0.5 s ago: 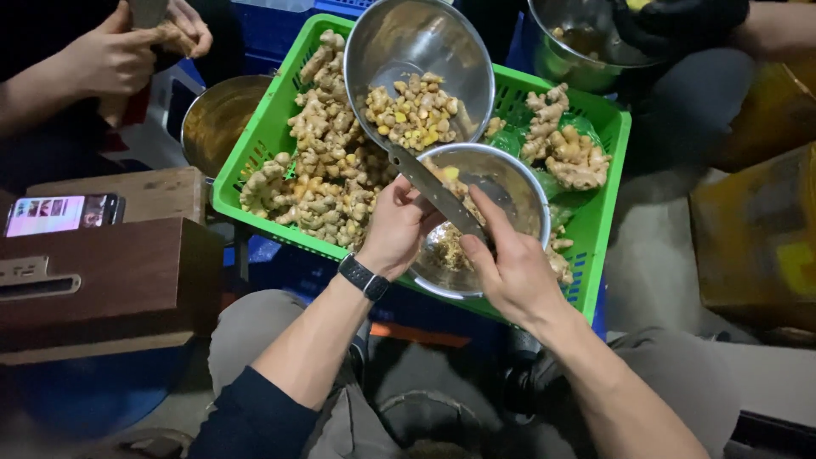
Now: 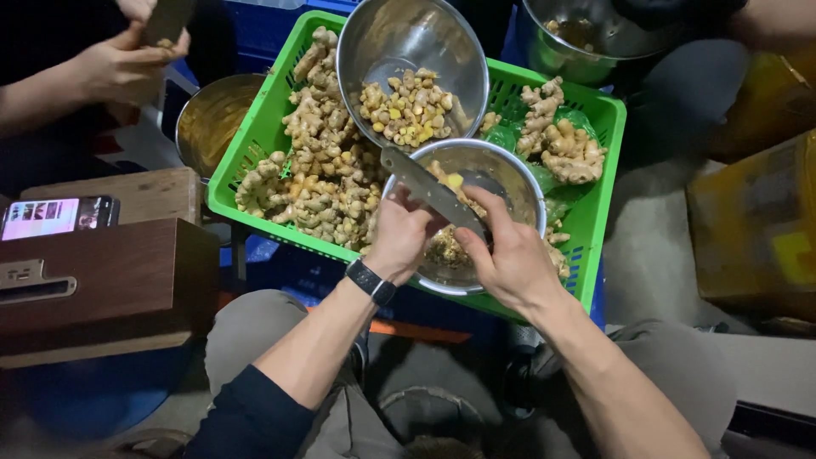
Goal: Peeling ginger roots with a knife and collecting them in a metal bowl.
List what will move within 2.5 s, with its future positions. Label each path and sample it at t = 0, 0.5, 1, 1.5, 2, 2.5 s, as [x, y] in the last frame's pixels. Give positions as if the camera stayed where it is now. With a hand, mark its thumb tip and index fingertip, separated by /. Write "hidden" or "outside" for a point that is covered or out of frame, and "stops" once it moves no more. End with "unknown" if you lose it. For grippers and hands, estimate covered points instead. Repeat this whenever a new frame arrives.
knife with wooden handle: [449, 205] [454, 205] [500, 190] [500, 185] [496, 194] [451, 215]
partly peeled ginger piece: [454, 189] [466, 202] [460, 200] [455, 193] [448, 188] [461, 199]
left hand: [448, 197]/[440, 179] [455, 211]/[450, 188] [453, 200]/[460, 175] [442, 195]/[452, 172] [438, 187]/[444, 164] [439, 191]/[441, 162]
right hand: [459, 237]/[463, 190] [467, 234]/[469, 193] [515, 195]/[489, 180] [510, 195]/[494, 179] [501, 204]/[490, 183] [466, 240]/[469, 193]

